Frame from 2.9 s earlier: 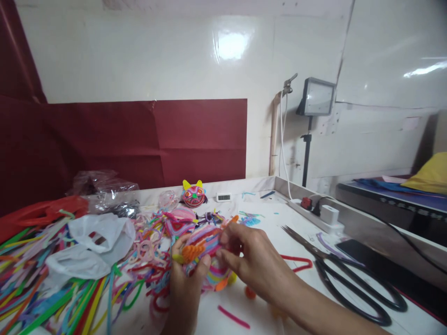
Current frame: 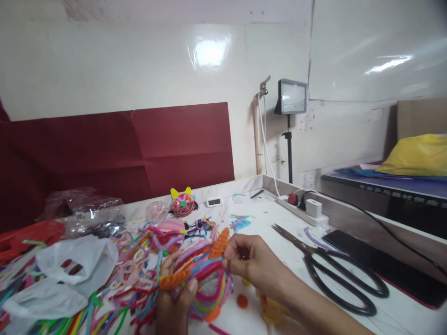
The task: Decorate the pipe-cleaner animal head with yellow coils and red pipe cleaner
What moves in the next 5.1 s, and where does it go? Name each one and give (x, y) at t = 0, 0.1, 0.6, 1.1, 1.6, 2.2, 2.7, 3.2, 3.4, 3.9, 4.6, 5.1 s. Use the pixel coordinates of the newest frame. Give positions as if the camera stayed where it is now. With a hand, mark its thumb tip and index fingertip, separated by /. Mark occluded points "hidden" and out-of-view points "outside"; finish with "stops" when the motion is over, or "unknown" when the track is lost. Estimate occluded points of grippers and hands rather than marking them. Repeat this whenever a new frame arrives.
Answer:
multicolored pipe-cleaner animal head with orange ears: (203, 277) (203, 277) (203, 278) (200, 278) (201, 280) (203, 280) (205, 280) (206, 278) (210, 281) (213, 289) (227, 288) (229, 289)
long red pipe cleaner: (215, 262) (215, 262) (215, 262) (232, 262) (249, 264) (251, 263) (254, 262) (259, 255) (269, 255) (275, 257) (296, 258) (301, 262)
right hand: (226, 267)/(228, 263) (227, 268)/(228, 263) (226, 265)/(231, 262) (237, 266)/(242, 275) (217, 302)/(210, 269) (220, 300)/(209, 271) (222, 296)/(217, 273) (230, 293)/(222, 261) (234, 298)/(217, 263) (240, 311)/(218, 264) (255, 319)/(241, 265) (261, 321)/(242, 259)

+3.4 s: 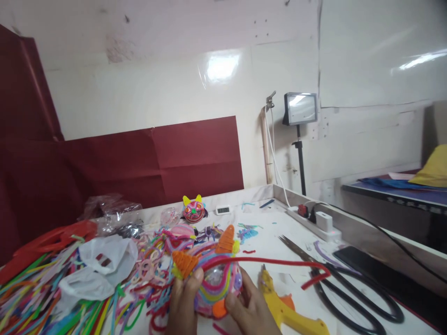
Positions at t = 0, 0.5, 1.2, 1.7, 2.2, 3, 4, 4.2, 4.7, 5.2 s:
multicolored pipe-cleaner animal head with orange ears: (213, 279) (215, 286) (227, 286) (228, 287) (224, 301) (225, 309) (237, 288) (237, 289) (235, 286) (227, 276)
long red pipe cleaner: (265, 262) (270, 264) (291, 266) (294, 270) (307, 285) (302, 298) (269, 235) (266, 235) (262, 236) (244, 229)
right hand: (231, 294)/(220, 265) (234, 303)/(221, 266) (247, 312)/(241, 269) (251, 313)/(243, 264) (237, 320)/(239, 261) outside/(239, 266) (264, 304)/(241, 255) (264, 301)/(240, 258) (258, 296)/(237, 261) (240, 279)/(245, 258)

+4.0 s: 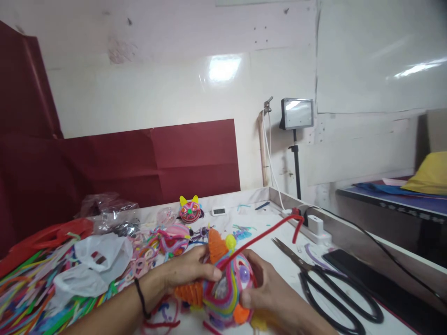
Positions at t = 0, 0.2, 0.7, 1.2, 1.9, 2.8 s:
multicolored pipe-cleaner animal head with orange ears: (225, 287) (225, 288) (224, 285) (218, 276) (212, 277) (211, 278)
long red pipe cleaner: (258, 237) (255, 237) (252, 238) (237, 230) (234, 236) (235, 247)
left hand: (222, 279)/(234, 263) (225, 281)/(235, 263) (226, 280)/(234, 264) (216, 269)/(219, 253) (212, 273)/(215, 254) (211, 278)/(214, 257)
right hand: (248, 301)/(231, 256) (248, 299)/(230, 259) (244, 295)/(227, 262) (231, 279)/(237, 259) (219, 284)/(225, 269) (217, 288)/(221, 281)

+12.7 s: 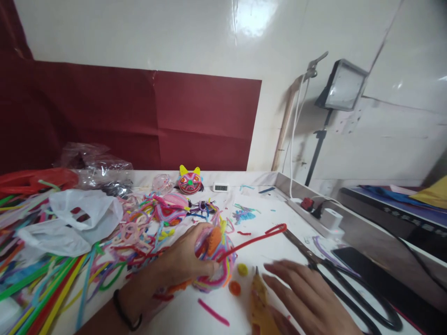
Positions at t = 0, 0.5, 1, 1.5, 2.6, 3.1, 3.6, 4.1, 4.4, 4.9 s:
long red pipe cleaner: (251, 241) (276, 240) (275, 242) (281, 253) (311, 302) (227, 266) (297, 333) (289, 329) (289, 328) outside
left hand: (213, 267)/(216, 232) (213, 265)/(216, 230) (212, 264)/(215, 230) (212, 265)/(216, 233) (216, 257)/(217, 232) (216, 257)/(216, 232) (215, 256)/(216, 231) (215, 254)/(214, 228) (215, 256)/(215, 229) (216, 251)/(214, 228)
right hand: (267, 295)/(257, 275) (233, 252)/(232, 260) (230, 252)/(227, 262) (230, 255)/(233, 272) (243, 271)/(231, 273) (236, 279)/(220, 272) (230, 279)/(219, 281) (227, 278)/(212, 274) (227, 277)/(213, 271) (230, 285)/(217, 265)

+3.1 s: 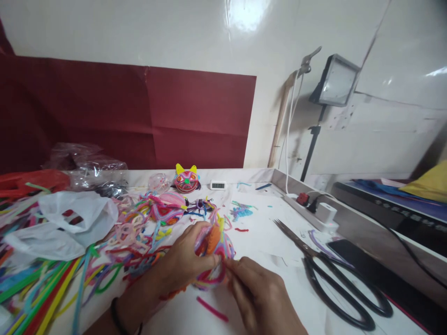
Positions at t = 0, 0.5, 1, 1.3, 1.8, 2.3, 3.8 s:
long red pipe cleaner: (225, 263) (294, 326) (286, 322) (286, 321) (277, 333) (275, 322) (210, 270)
left hand: (214, 255)/(214, 230) (212, 254)/(213, 229) (213, 252)/(211, 226) (213, 254)/(212, 227) (214, 248)/(211, 226) (217, 245)/(210, 230) (213, 245)/(208, 240)
right hand: (234, 275)/(217, 269) (228, 275)/(216, 278) (225, 275)/(210, 272) (225, 274)/(211, 269) (228, 282)/(215, 263) (220, 282)/(209, 262) (221, 284)/(210, 268)

